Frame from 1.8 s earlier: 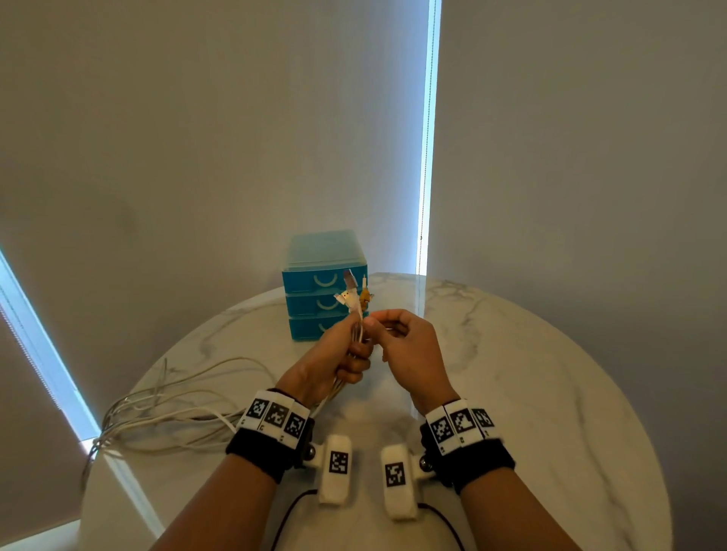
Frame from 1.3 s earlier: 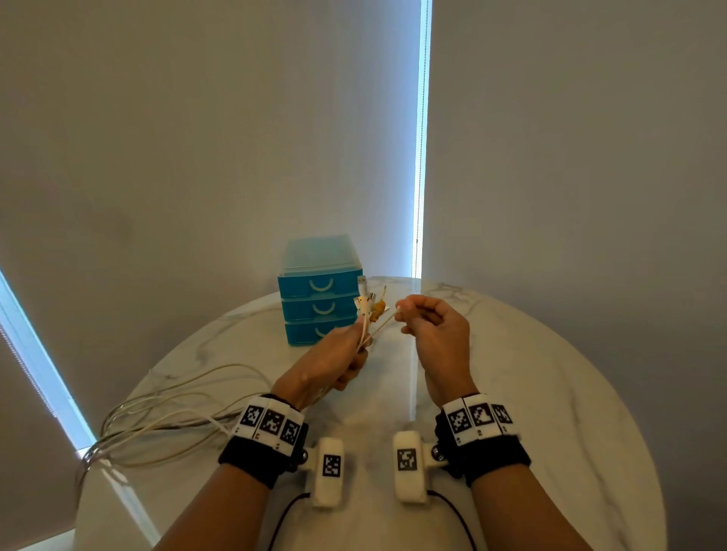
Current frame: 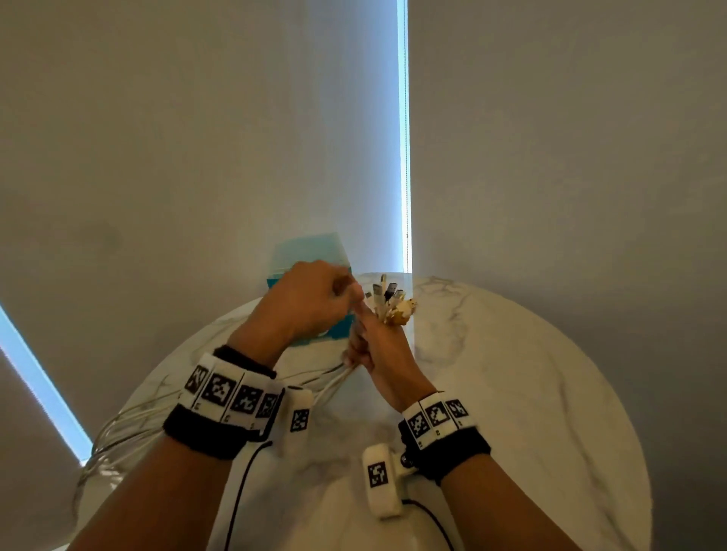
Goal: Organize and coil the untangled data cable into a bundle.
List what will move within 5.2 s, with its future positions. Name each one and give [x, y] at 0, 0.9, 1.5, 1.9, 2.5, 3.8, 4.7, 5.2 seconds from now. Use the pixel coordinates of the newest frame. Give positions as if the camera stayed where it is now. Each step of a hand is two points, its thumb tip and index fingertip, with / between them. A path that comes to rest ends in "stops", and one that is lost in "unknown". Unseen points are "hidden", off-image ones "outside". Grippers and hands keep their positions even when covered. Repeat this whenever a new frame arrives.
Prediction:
bundle of mostly white data cables: [366, 339] [382, 337] [387, 337] [379, 347] [366, 363] [345, 312] [329, 308] [387, 295]
left hand: [362, 282]/[360, 291] [401, 292]/[400, 301] [398, 312]/[398, 293] unknown
right hand: [358, 301]/[362, 334] [360, 320]/[359, 338] [363, 328]/[357, 347] unknown

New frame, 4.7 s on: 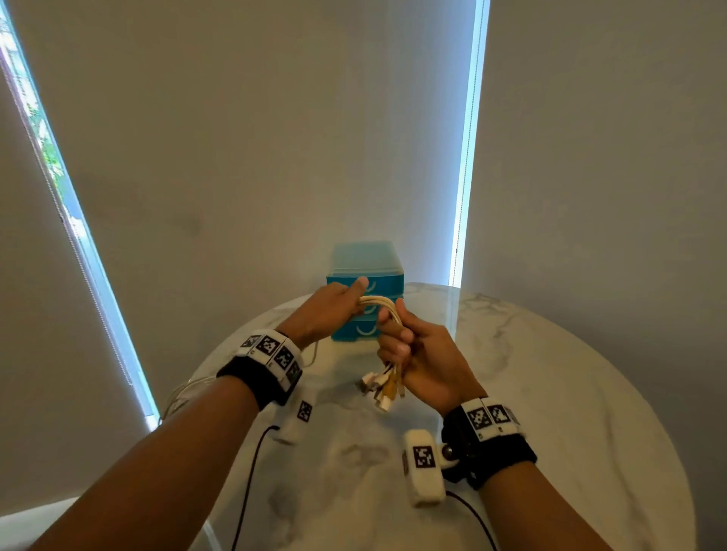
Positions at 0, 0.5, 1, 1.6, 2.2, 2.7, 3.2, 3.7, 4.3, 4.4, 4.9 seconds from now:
bundle of mostly white data cables: [387, 308] [440, 303] [450, 300] [459, 322] [444, 330] [457, 341] [455, 331] [452, 334] [467, 341] [467, 337] [452, 332]
left hand: [368, 275]/[356, 315] [404, 302]/[389, 343] [408, 305]/[397, 344] [440, 320]/[429, 348] [449, 299]/[447, 292] [477, 305]/[476, 303] [455, 318]/[440, 340] [425, 328]/[418, 371] [443, 353]/[439, 381] [436, 350]/[435, 374] [488, 319]/[461, 299]
right hand: [398, 303]/[379, 319] [481, 291]/[450, 294] [479, 293]/[436, 298] [448, 295]/[422, 311] [422, 320]/[421, 335] [409, 335]/[413, 357] [435, 328]/[428, 349] [440, 312]/[429, 343] [448, 326]/[441, 353] [450, 322]/[434, 352] [427, 324]/[422, 349]

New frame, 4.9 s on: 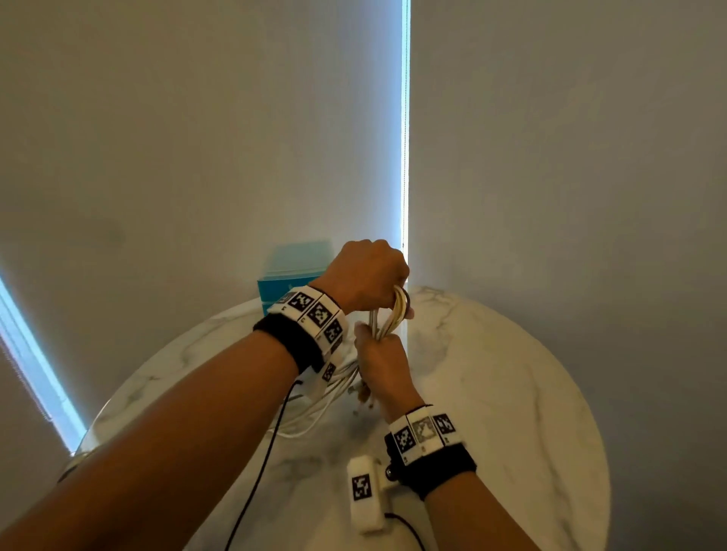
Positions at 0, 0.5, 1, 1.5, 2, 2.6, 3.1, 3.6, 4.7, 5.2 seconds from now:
bundle of mostly white data cables: [383, 329] [391, 337] [396, 338] [397, 336] [393, 322] [408, 327] [343, 370] [342, 358] [362, 344] [348, 341]
left hand: [416, 314]/[390, 295] [404, 315]/[409, 299] [339, 371]/[350, 341] [337, 334]/[321, 365] [346, 368]/[309, 383] [339, 312]/[322, 341] [339, 315]/[324, 349] [335, 321]/[336, 340] [366, 300]/[362, 306] [336, 330]/[345, 330]
right hand: [359, 323]/[355, 350] [370, 335]/[357, 342] [384, 312]/[363, 338] [388, 313]/[382, 320] [373, 306]/[370, 324] [389, 299]/[390, 332] [344, 302]/[352, 362] [337, 393]/[342, 387] [338, 345]/[328, 340] [316, 325]/[337, 367]

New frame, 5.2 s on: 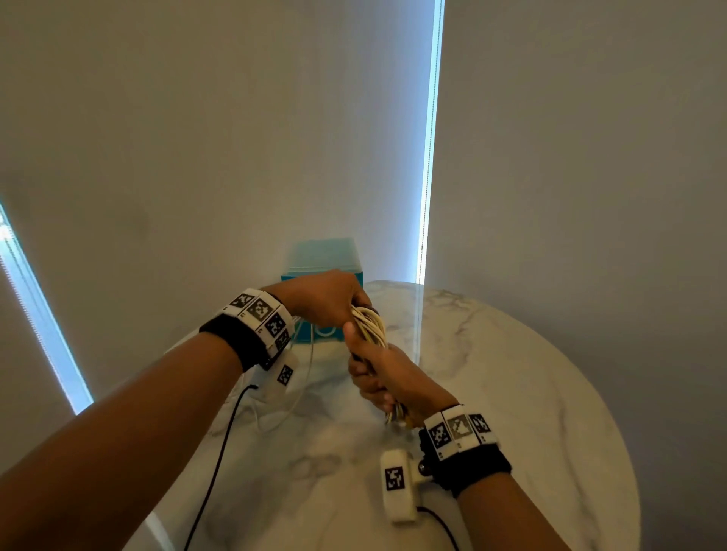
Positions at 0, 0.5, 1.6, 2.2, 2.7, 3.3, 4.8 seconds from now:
bundle of mostly white data cables: [373, 341] [374, 350] [414, 334] [408, 343] [406, 335] [403, 333] [456, 326]
left hand: [360, 330]/[370, 330] [360, 342]/[380, 320] [396, 305]/[389, 349] [384, 289]/[376, 305] [416, 302]/[427, 282] [414, 294]/[430, 285] [408, 355]/[397, 345]
right hand: [343, 323]/[362, 367] [344, 346]/[361, 380] [422, 301]/[397, 358] [402, 303]/[380, 334] [384, 320]/[386, 345] [375, 324]/[379, 346] [445, 288]/[429, 320]

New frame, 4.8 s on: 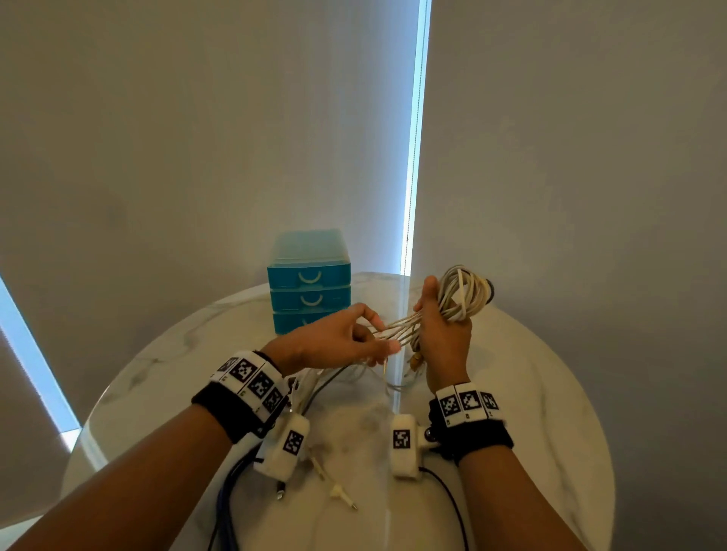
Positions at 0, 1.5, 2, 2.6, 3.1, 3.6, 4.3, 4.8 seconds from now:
bundle of mostly white data cables: [444, 316] [444, 248] [408, 243] [432, 323] [398, 334] [386, 332] [435, 326] [442, 325]
left hand: [398, 345]/[386, 336] [313, 335]/[296, 362] [402, 314]/[394, 287] [372, 305]/[358, 326] [418, 316]/[446, 282] [391, 294]/[401, 287] [424, 362]/[395, 317] [369, 315]/[374, 352]
right hand: [434, 278]/[418, 310] [431, 204]/[426, 237] [382, 207]/[380, 245] [415, 282]/[432, 314] [371, 321]/[372, 336] [348, 303]/[350, 343] [405, 302]/[403, 329] [435, 287]/[426, 320]

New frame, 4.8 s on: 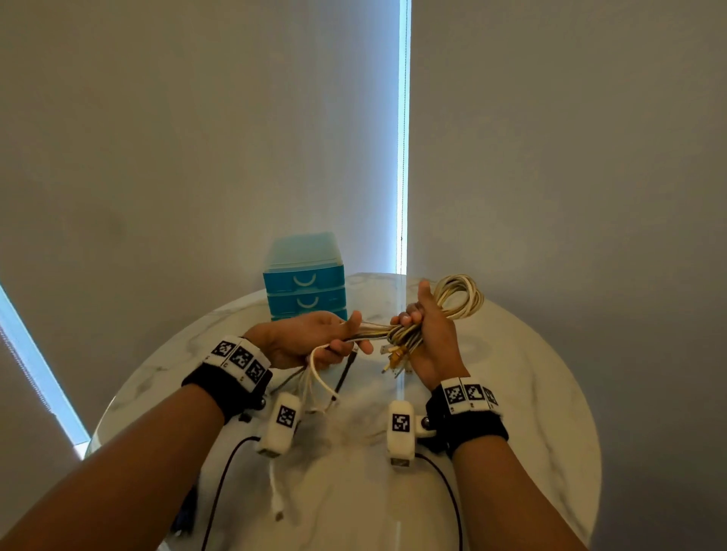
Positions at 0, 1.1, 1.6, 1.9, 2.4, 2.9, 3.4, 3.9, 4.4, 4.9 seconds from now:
bundle of mostly white data cables: [432, 319] [390, 319] [342, 358] [346, 365] [372, 340] [374, 345] [367, 347] [364, 347] [356, 348] [373, 340]
left hand: [361, 313]/[368, 349] [386, 324]/[347, 339] [376, 286]/[330, 317] [377, 327]/[339, 328] [392, 302]/[380, 299] [361, 317]/[361, 301] [348, 303]/[349, 305] [348, 299]/[356, 303] [346, 305]/[349, 305] [351, 294]/[368, 293]
right hand: [424, 284]/[416, 315] [366, 306]/[378, 331] [334, 304]/[329, 366] [330, 377]/[335, 378] [360, 361]/[366, 355] [368, 359]/[364, 355] [335, 338]/[349, 371] [339, 329]/[351, 380] [354, 311]/[342, 370] [359, 303]/[354, 346]

